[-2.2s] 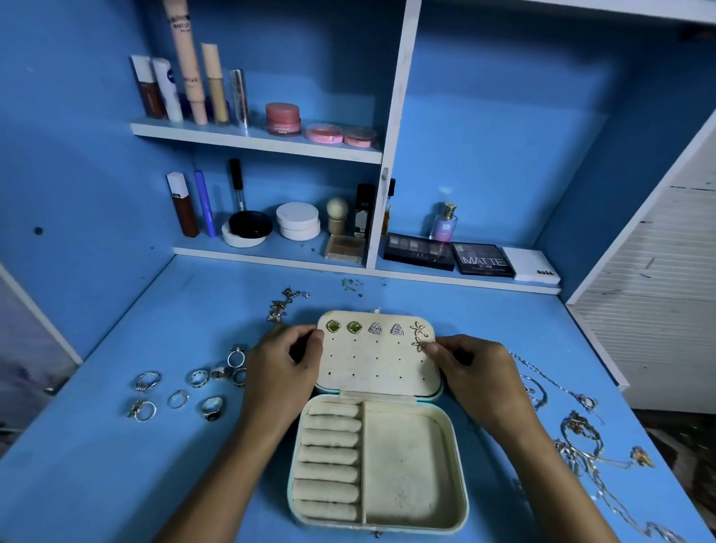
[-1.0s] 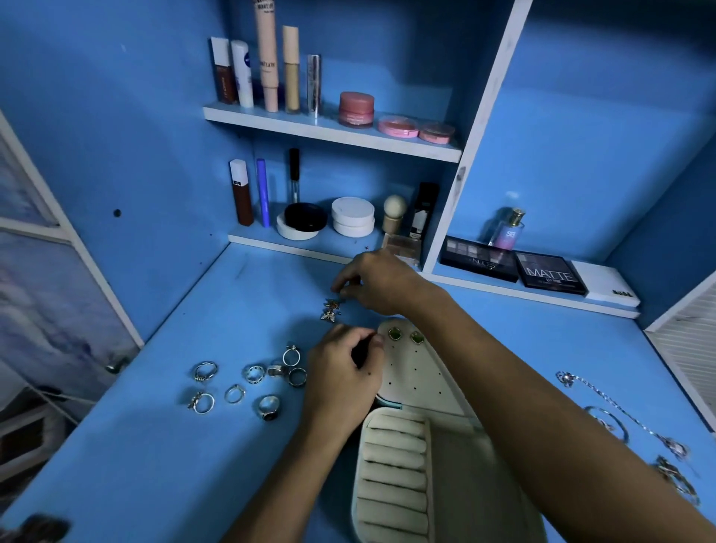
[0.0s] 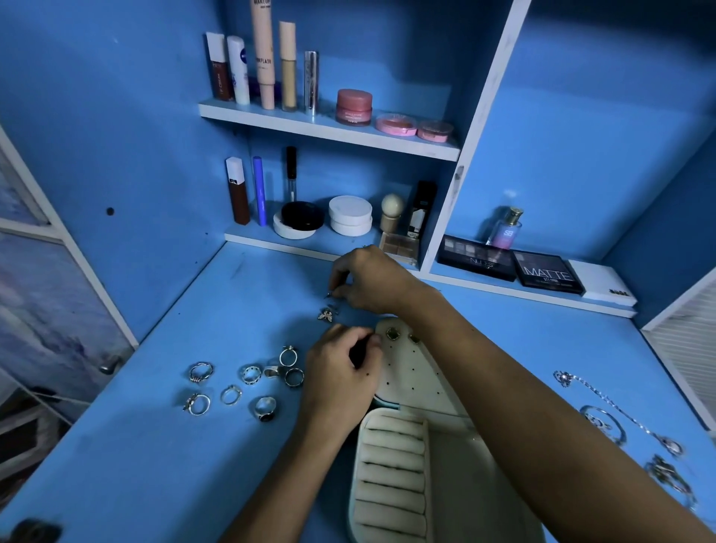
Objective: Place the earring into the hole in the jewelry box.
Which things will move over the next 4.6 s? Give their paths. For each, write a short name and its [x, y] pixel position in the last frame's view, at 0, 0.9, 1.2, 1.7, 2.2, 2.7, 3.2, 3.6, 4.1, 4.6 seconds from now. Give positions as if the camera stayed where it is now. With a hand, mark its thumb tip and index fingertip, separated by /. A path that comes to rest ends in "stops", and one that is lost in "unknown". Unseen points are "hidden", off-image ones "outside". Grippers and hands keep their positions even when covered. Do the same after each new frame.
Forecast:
gold butterfly earring: [331, 294] [406, 296] [453, 323] [481, 353] [482, 365] [481, 361] [492, 355] [493, 364] [483, 366] [477, 372]
cream perforated earring panel of the jewelry box: [411, 369] [411, 369] [411, 369] [411, 369] [411, 369] [411, 369] [411, 369] [411, 369] [411, 369] [426, 362]
right hand: [341, 291]/[334, 291] [409, 300]/[404, 300] [455, 332]/[451, 326] [482, 356]/[475, 352] [486, 363]/[480, 354] [481, 364]/[477, 351] [486, 357]/[493, 350] [490, 354]/[491, 354] [476, 362]/[488, 354] [469, 369]/[490, 362]

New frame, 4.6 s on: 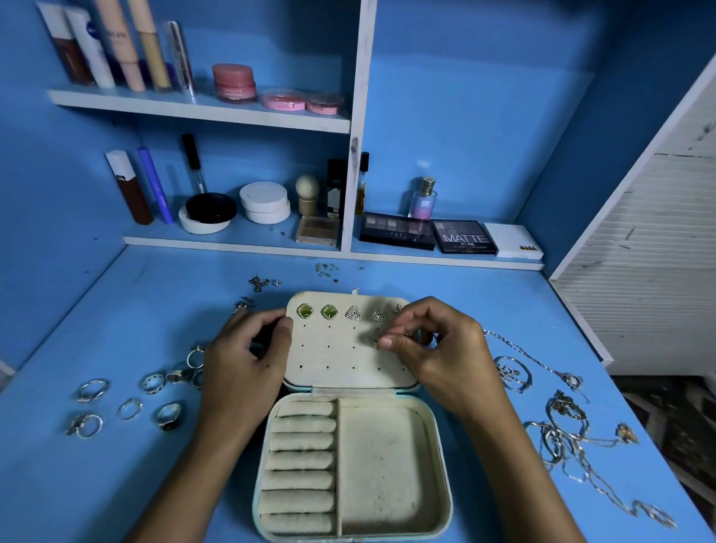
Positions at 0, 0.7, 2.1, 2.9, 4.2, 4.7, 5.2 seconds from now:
left hand: [285, 321]/[292, 314] [283, 320]/[290, 313] [286, 319]/[291, 311] [286, 319]/[290, 313] [338, 267]/[341, 266] [340, 261]/[339, 263] [341, 246]/[339, 249]
right hand: [377, 340]/[393, 330] [376, 333]/[404, 334] [382, 325]/[395, 323] [377, 324]/[395, 287] [373, 323]/[389, 297] stops

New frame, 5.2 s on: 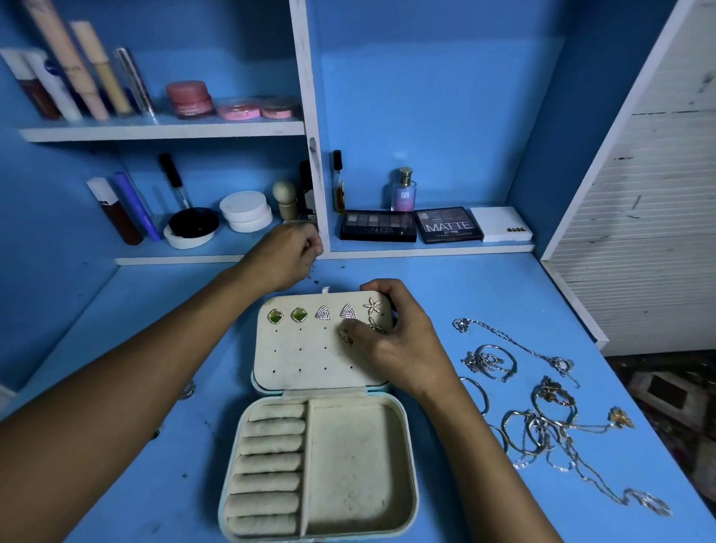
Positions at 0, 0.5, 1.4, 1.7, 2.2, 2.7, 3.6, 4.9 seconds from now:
cream perforated earring panel of the jewelry box: [323, 341] [321, 340] [313, 389] [316, 403] [315, 409] stops
tiny earring back: hidden [298, 213] [308, 268] [318, 317] [332, 352] [346, 372] [352, 397] [347, 410]
left hand: [316, 246]/[316, 250] [295, 215]/[297, 218] [302, 272]/[306, 269] [313, 319]/[316, 316] [331, 353]/[343, 354] [343, 369]/[350, 375] [351, 393]/[358, 400] [351, 412]/[356, 417]
right hand: [344, 321]/[360, 290] [343, 323]/[357, 291] [348, 403]/[372, 334] [364, 411]/[375, 368] [367, 409]/[375, 385] stops

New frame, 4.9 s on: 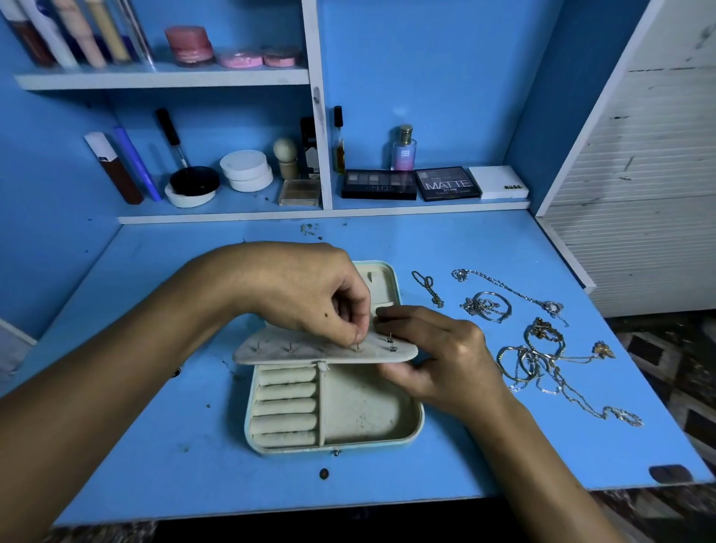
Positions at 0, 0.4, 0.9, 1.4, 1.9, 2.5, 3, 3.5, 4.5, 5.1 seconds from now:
cream perforated earring panel of the jewelry box: [326, 346] [326, 345] [326, 348] [327, 328] [328, 300] [330, 283] [336, 293] stops
left hand: [364, 340]/[368, 344] [360, 337]/[369, 340] [359, 344]/[366, 344] [332, 259]/[344, 265] [261, 249]/[277, 248] [259, 275]/[269, 282] [267, 287]/[274, 287] [267, 287]/[273, 289] [231, 257]/[215, 268] [245, 275]/[226, 277]
right hand: [377, 340]/[384, 325] [378, 338]/[385, 324] [377, 338]/[382, 323] [369, 329]/[391, 292] [361, 299]/[378, 259] [355, 264]/[366, 235] [376, 242]/[390, 276] [369, 233]/[389, 266] [375, 240]/[388, 272] [374, 242]/[390, 271]

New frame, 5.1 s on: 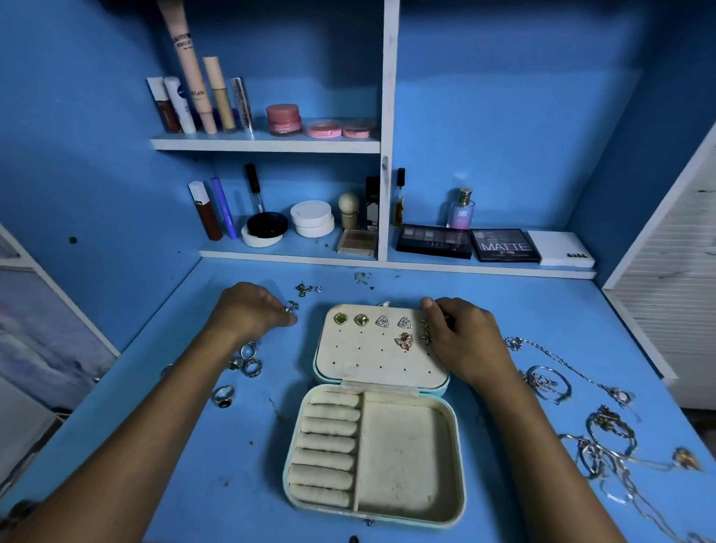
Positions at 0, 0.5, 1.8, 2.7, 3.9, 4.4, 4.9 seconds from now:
gold butterfly earring: [289, 309] [300, 289] [374, 350] [387, 347] [383, 345] stops
left hand: [299, 317]/[282, 317] [310, 287]/[305, 293] [367, 347]/[382, 337] [384, 342]/[395, 336] [381, 338]/[385, 330] [379, 335]/[385, 329] [382, 335]/[379, 326]

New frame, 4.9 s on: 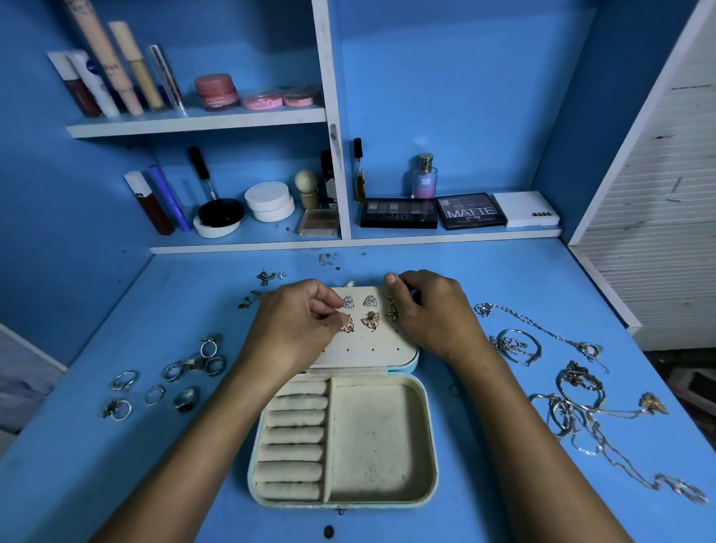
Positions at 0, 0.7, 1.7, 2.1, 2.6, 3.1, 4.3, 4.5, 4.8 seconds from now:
gold butterfly earring: [370, 321] [370, 321] [370, 321] [370, 321] [370, 321] [370, 321] [358, 381] hidden hidden
cream perforated earring panel of the jewelry box: [352, 331] [352, 331] [352, 331] [352, 331] [354, 332] [353, 331] [348, 373] [347, 392] [351, 398]
tiny earring back: hidden hidden hidden hidden hidden hidden [369, 283] [361, 305] [350, 336]
left hand: [347, 316]/[343, 307] [352, 309]/[339, 299] [353, 307]/[335, 289] [348, 305]/[332, 286] [347, 303]/[329, 285] [348, 305]/[329, 287] [342, 366]/[303, 361] [332, 384]/[307, 392] [329, 393]/[311, 405]
right hand: [389, 275]/[397, 303] [388, 275]/[394, 302] [392, 277]/[399, 306] [368, 255]/[372, 268] [338, 254]/[335, 256] [345, 252]/[346, 256] [384, 286]/[370, 288] [377, 304]/[362, 309] [365, 338]/[349, 341]

